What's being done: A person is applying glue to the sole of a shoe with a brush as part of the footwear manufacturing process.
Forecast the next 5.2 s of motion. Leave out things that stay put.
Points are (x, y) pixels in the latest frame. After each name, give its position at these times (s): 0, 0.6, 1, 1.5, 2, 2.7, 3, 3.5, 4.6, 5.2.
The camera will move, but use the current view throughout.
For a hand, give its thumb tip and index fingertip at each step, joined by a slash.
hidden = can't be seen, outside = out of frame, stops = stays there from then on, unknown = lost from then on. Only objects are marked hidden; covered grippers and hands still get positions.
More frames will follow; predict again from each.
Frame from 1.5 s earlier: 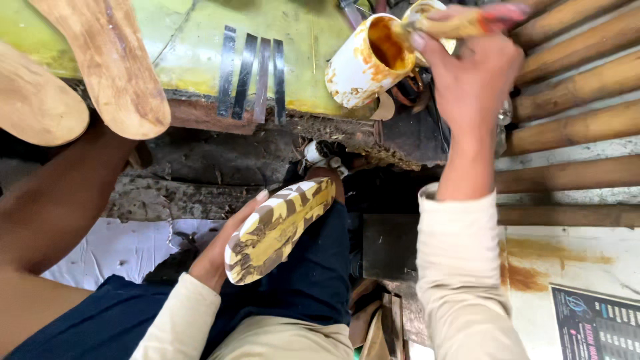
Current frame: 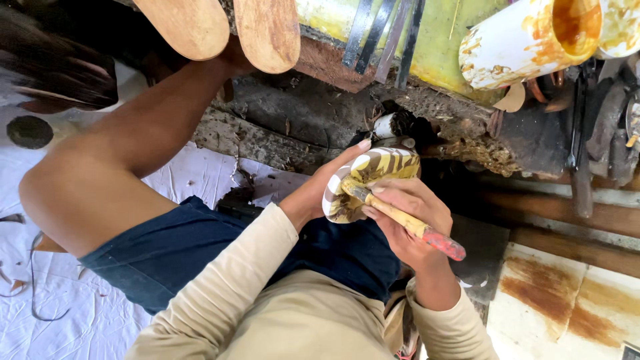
brown and white patterned shoe: (366, 182) (366, 181) (362, 178) (362, 160) (366, 163) (366, 164) (366, 163) (367, 164) (367, 157) (365, 146)
wooden glue brush with red tip: (402, 218) (402, 233) (424, 197) (441, 166) (420, 195) (424, 186) (418, 198) (423, 190) (429, 190) (456, 153)
left hand: (373, 141)/(396, 171) (377, 141)/(397, 168) (374, 141)/(390, 177) (336, 115)/(378, 130) (349, 135)/(370, 113) (358, 137)/(366, 108) (350, 122)/(386, 131) (356, 129)/(376, 119) (350, 112)/(384, 129) (336, 166)/(353, 134)
right hand: (362, 201)/(377, 190) (368, 215)/(367, 208) (384, 189)/(401, 181) (392, 156)/(409, 146) (381, 176)/(387, 167) (384, 172)/(389, 161) (379, 180)/(379, 170) (386, 175)/(387, 161) (386, 178)/(383, 172) (421, 156)/(426, 148)

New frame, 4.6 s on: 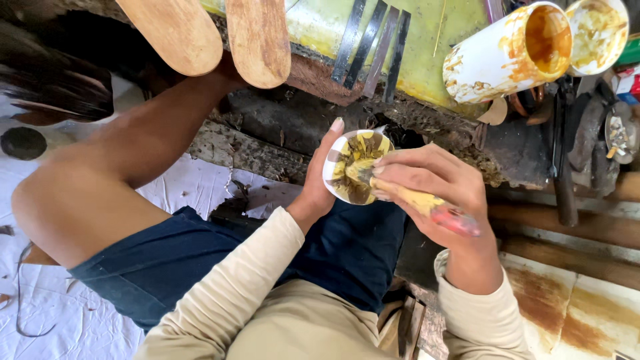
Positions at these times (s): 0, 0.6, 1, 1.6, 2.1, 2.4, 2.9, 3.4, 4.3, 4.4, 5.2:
brown and white patterned shoe: (359, 167) (357, 156) (358, 168) (370, 197) (372, 200) (370, 202) (369, 201) (369, 201) (363, 202) stops
wooden glue brush with red tip: (416, 198) (444, 163) (593, 131) outside (456, 173) (456, 174) (447, 177) (451, 177) (442, 182) (448, 176) (424, 189)
left hand: (342, 123)/(376, 140) (329, 176)/(346, 145) (355, 202)/(353, 158) (350, 188)/(366, 156) (366, 190)/(379, 155) (363, 189)/(379, 156) (360, 185)/(379, 158) (361, 184)/(381, 159) (353, 176)/(378, 162) (351, 172)/(375, 156) (348, 159)/(367, 178)
right hand: (375, 187)/(372, 181) (411, 166)/(416, 158) (540, 124)/(546, 111) (571, 81)/(588, 77) (419, 156)/(433, 145) (416, 157)/(425, 144) (415, 162)/(422, 155) (403, 164)/(418, 152) (403, 172)/(411, 161) (402, 172)/(411, 162) (397, 185)/(400, 172)

